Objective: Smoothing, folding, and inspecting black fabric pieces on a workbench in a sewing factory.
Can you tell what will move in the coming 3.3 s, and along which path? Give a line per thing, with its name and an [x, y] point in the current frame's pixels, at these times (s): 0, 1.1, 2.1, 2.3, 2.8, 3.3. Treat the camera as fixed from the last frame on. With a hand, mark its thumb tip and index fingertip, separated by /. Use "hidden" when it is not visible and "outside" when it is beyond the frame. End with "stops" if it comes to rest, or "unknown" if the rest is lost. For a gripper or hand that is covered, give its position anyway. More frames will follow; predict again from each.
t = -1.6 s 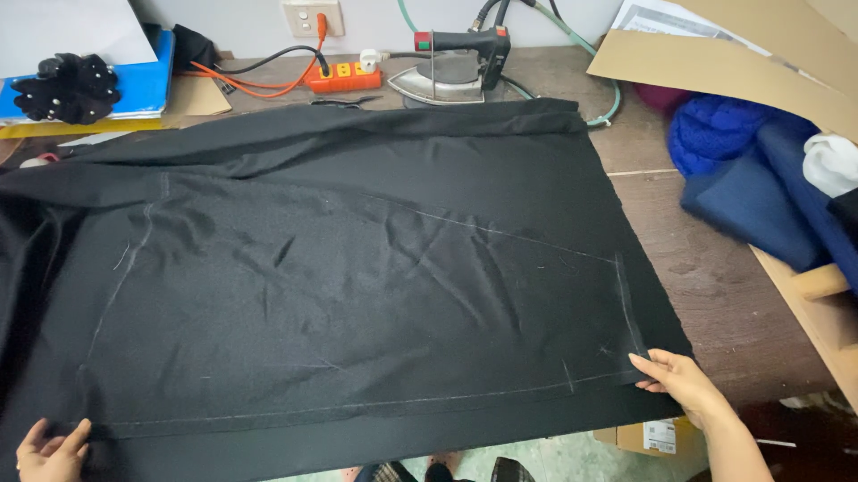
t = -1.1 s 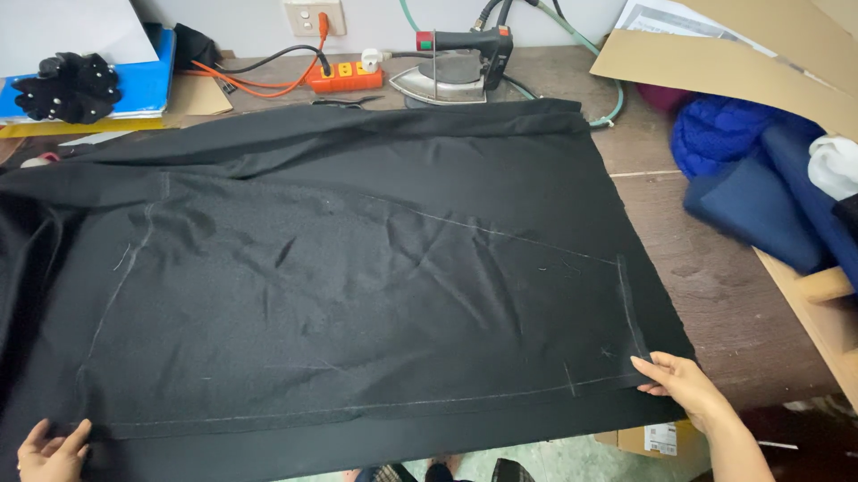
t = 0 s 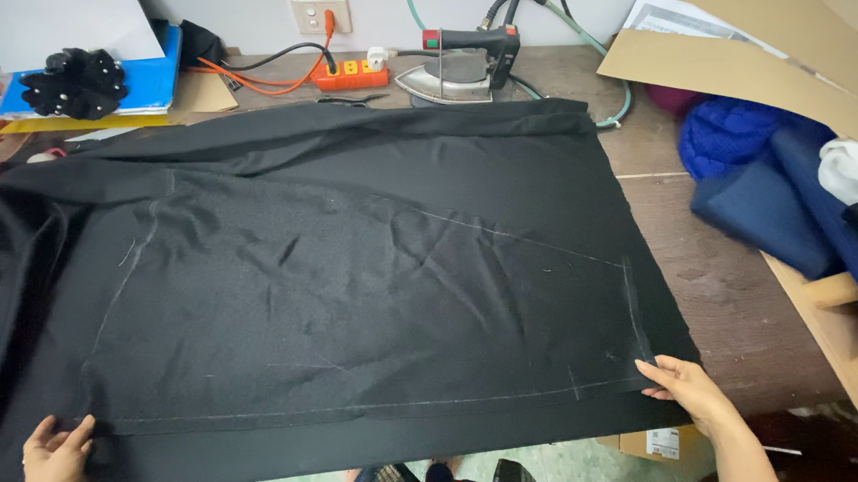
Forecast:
left hand: [91, 413]/[52, 413] [91, 411]/[50, 413] [89, 414]/[53, 415] [91, 413]/[53, 414] [89, 412]/[54, 413] [133, 396]/[105, 394]

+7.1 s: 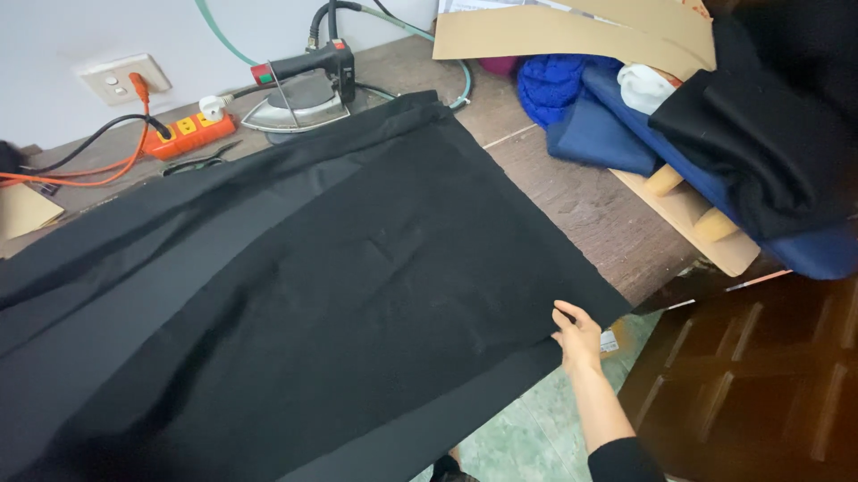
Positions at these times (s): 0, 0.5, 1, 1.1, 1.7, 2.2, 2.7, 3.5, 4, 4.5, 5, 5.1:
black cut fabric panel with chalk marks: [328, 328] [346, 330] [340, 330] [346, 321] [340, 326] [331, 332] [326, 334] [324, 327] stops
right hand: [553, 310]/[558, 301] [568, 311]/[567, 299] [565, 313]/[559, 304] [562, 313]/[556, 305] [554, 316]/[548, 309] stops

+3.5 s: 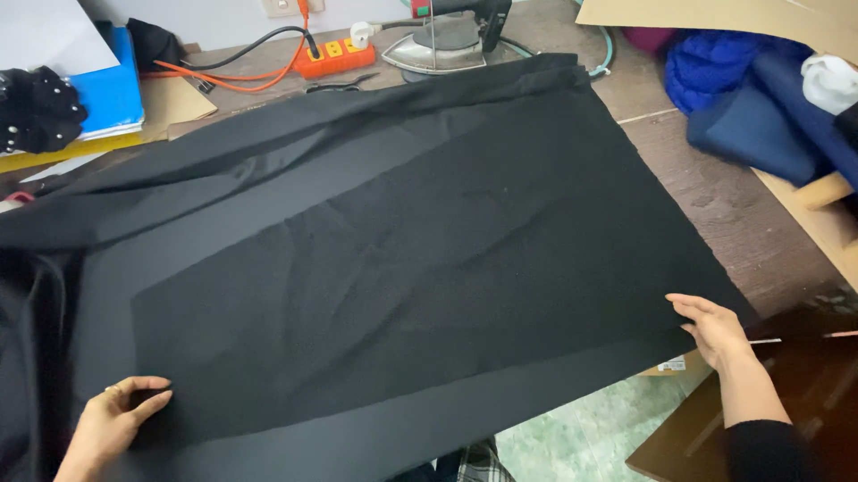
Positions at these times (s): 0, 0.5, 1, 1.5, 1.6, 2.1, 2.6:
right hand: [674, 307]/[668, 296] [674, 307]/[670, 298] [675, 308]/[669, 298] [675, 308]/[669, 298] [675, 308]/[669, 297] [675, 308]/[670, 298] [662, 275]/[659, 263]

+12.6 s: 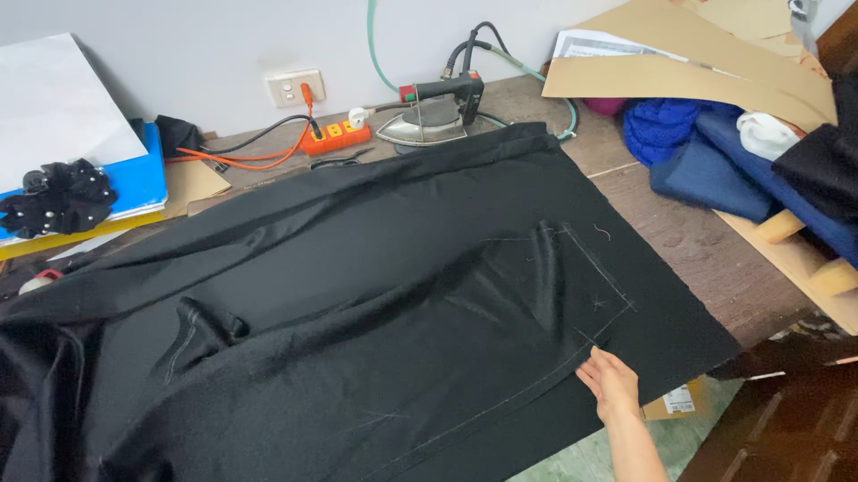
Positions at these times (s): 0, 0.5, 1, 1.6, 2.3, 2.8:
black cut fabric panel with chalk marks: [355, 382] [356, 381] [357, 380] [271, 426] [269, 420] [264, 421]
right hand: [593, 348]/[588, 349] [592, 345]/[590, 350] [568, 330]/[572, 327] [450, 375]/[447, 367] [402, 454]/[393, 454] [399, 466]/[396, 436]

